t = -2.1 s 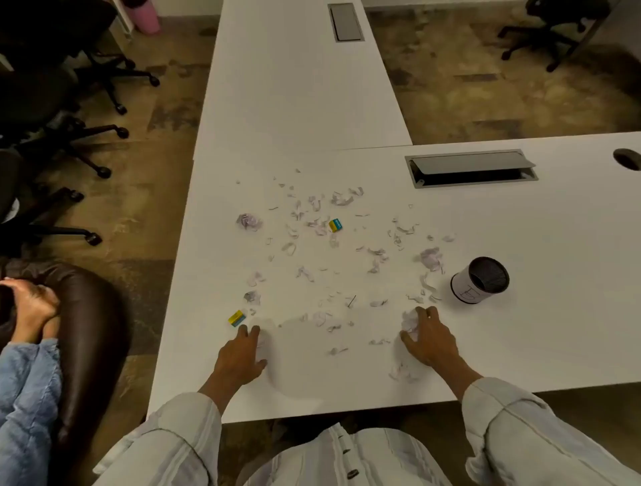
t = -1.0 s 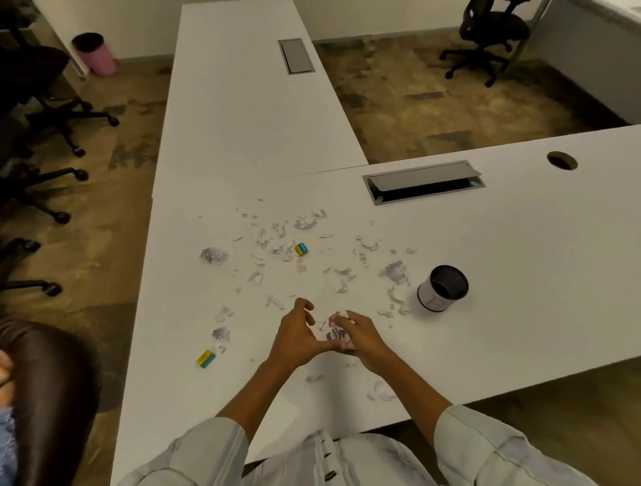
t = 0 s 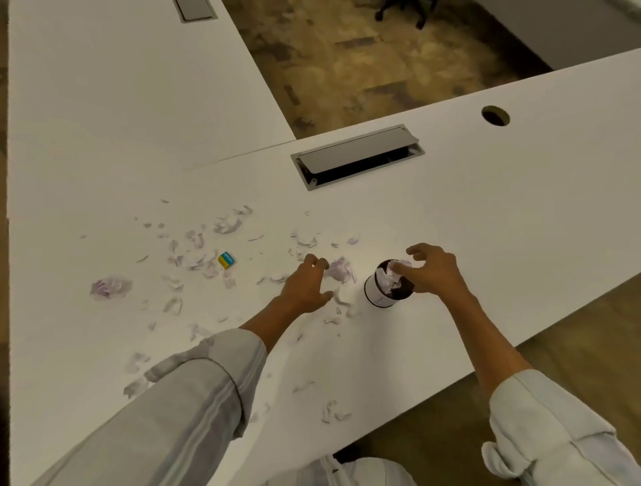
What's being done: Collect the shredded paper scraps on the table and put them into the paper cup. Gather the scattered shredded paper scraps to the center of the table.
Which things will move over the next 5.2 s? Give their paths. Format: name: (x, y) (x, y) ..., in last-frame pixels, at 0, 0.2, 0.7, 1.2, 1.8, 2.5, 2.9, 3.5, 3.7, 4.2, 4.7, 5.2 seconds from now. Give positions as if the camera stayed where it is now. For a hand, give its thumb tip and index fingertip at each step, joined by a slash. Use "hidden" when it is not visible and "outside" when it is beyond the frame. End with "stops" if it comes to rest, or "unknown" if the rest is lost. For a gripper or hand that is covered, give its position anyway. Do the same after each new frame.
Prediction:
yellow and blue wrapper: (126, 421) (126, 421) (126, 421) (126, 421) (126, 421) (126, 421) (126, 421) (126, 421) (126, 421) (126, 421) (186, 376) (197, 372)
crumpled paper ball: (340, 270) (344, 269) (338, 268) (291, 287) (271, 308) (393, 265) (392, 275) (393, 281) stops
crumpled paper ball: (110, 288) (110, 288) (110, 288) (114, 287) (198, 281) (394, 261) (395, 272) (394, 278) stops
shredded paper scraps: (230, 281) (230, 281) (230, 281) (230, 281) (230, 281) (230, 281) (230, 281) (230, 281) (252, 309) (240, 310) (237, 314) (235, 310)
left hand: (334, 293)/(326, 265) (342, 285)/(340, 247) (335, 265)/(333, 260) (177, 275)/(136, 258) (199, 281)/(193, 270) (272, 320)/(236, 287) (267, 374)/(231, 333) (273, 427)/(245, 379) (280, 413)/(262, 383) (162, 403)/(95, 404) (197, 379)/(154, 368) (198, 357)/(148, 341)
right hand: (393, 265)/(407, 253) (407, 261)/(419, 254) (338, 265)/(355, 253) (283, 278)/(281, 281) (271, 277)/(260, 294) (376, 264)/(385, 252) (381, 278)/(393, 256) (325, 437)/(336, 389) (307, 406)/(315, 375) (347, 339)/(353, 312) (306, 322)/(318, 295) (276, 314)/(304, 291)

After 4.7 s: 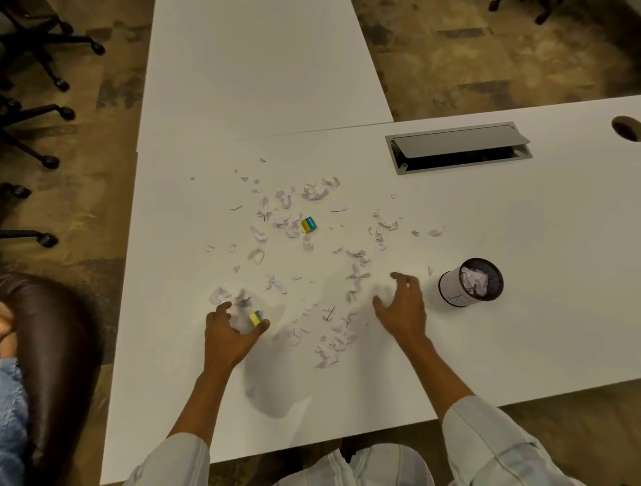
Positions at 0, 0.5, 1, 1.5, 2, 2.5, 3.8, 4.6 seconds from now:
shredded paper scraps: (311, 276) (308, 272) (308, 269) (303, 261) (305, 253) (300, 253) (290, 250) (300, 287)
left hand: (268, 323)/(232, 304) (272, 304)/(229, 279) (246, 260)/(199, 246) (267, 244)/(228, 219) (251, 215)/(219, 198) (252, 168)/(219, 159) (286, 238)/(276, 221) (304, 283)/(278, 253)
right hand: (375, 299)/(392, 277) (347, 285)/(375, 270) (416, 223)/(446, 221) (329, 251)/(346, 226) (372, 200)/(394, 188) (361, 182)/(382, 177) (287, 242)/(289, 223) (289, 261)/(299, 242)

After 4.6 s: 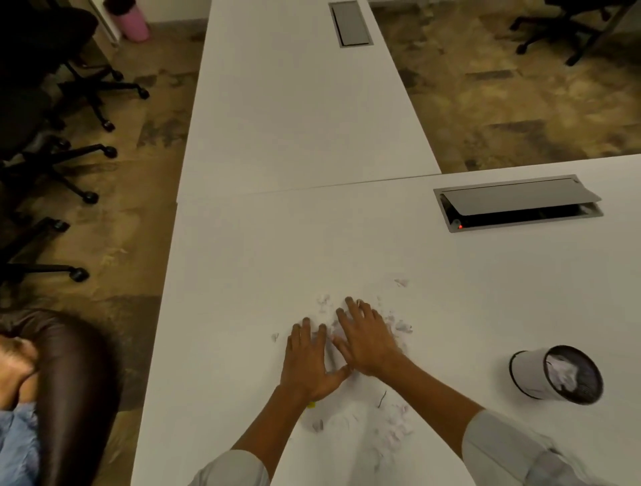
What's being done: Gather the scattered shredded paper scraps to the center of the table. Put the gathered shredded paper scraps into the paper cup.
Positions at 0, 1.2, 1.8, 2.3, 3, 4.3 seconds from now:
yellow and blue wrapper: (311, 404) (323, 406) (314, 410) (315, 407) hidden (569, 371)
blue and yellow wrapper: hidden (376, 415) (369, 417) (369, 417) (352, 414) (361, 400)
shredded paper scraps: (346, 366) (346, 394) (341, 397) (345, 397) (340, 398) (588, 383)
left hand: (354, 366)/(320, 322) (353, 482)/(310, 380) (318, 483)/(294, 432) (329, 466)/(311, 374) (334, 407)/(331, 395) (579, 382)/(577, 362)
right hand: (334, 336)/(343, 310) (361, 409)/(381, 366) (354, 452)/(384, 388) (364, 443)/(382, 360) (355, 402)/(349, 392) (583, 391)/(585, 375)

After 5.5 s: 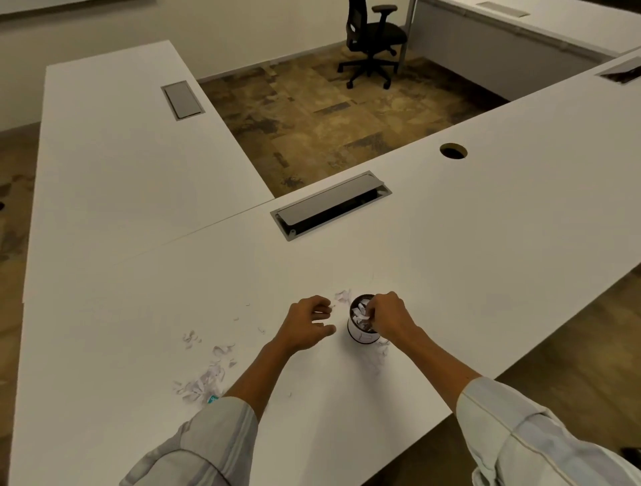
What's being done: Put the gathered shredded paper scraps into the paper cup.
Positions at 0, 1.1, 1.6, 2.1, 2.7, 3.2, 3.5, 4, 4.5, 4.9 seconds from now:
left hand: (335, 329)/(329, 304) (319, 320)/(351, 289) (314, 350)/(319, 344) (348, 300)/(353, 296) (308, 344)/(296, 316) (252, 403)/(235, 375) (252, 421)/(220, 393) (219, 462)/(181, 449) (197, 428)/(153, 390) (214, 418)/(220, 373)
right hand: (373, 320)/(368, 314) (352, 397)/(357, 369) (371, 421)/(364, 398) (374, 306)/(368, 299) (385, 368)/(392, 356) (377, 336)/(375, 335) (367, 307)/(367, 299) (291, 414)/(293, 381) (267, 366)/(276, 329) (209, 453)/(219, 389)

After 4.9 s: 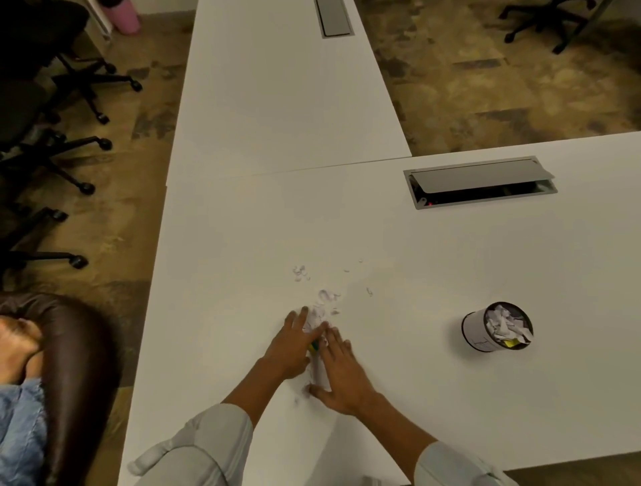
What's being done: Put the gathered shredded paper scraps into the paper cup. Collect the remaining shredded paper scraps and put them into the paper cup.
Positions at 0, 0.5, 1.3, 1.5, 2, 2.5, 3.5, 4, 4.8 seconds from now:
blue and yellow wrapper: (316, 346) (301, 353) (402, 315) (475, 318) (500, 334) stops
left hand: (309, 354)/(323, 317) (296, 351)/(304, 339) (407, 326)/(410, 308) (484, 328)/(487, 310) (509, 336)/(521, 302) (481, 327)/(476, 278) (374, 334)/(369, 317) (365, 348)/(352, 326) (326, 379)/(298, 367)
right hand: (303, 385)/(321, 332) (315, 423)/(309, 389) (466, 341)/(467, 339) (510, 330)/(511, 323) (551, 338)/(555, 319) (504, 325)/(495, 321) (515, 325)/(504, 319) (490, 340)/(495, 339) (342, 357)/(361, 323)

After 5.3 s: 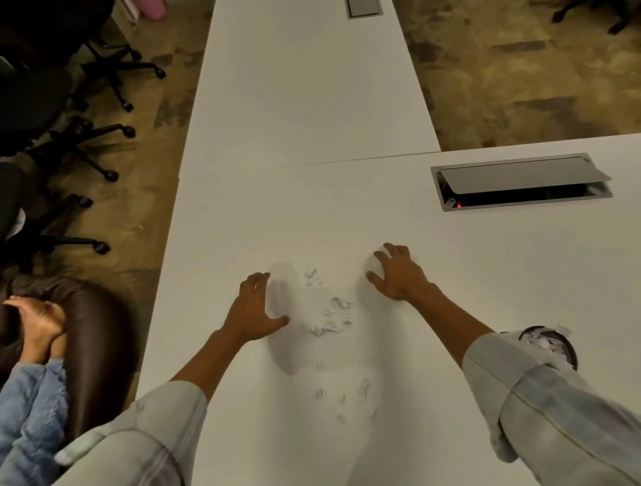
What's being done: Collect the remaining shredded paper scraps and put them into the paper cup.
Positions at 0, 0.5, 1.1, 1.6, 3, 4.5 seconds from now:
left hand: (291, 318)/(266, 274) (313, 315)/(312, 288) (292, 356)/(271, 332) (315, 397)/(280, 347) (346, 421)/(301, 359) (321, 416)/(328, 417)
right hand: (370, 271)/(379, 252) (320, 319)/(320, 314) (392, 298)/(393, 284) (345, 304)/(328, 283) (342, 398)/(349, 346) (369, 407)/(361, 403)

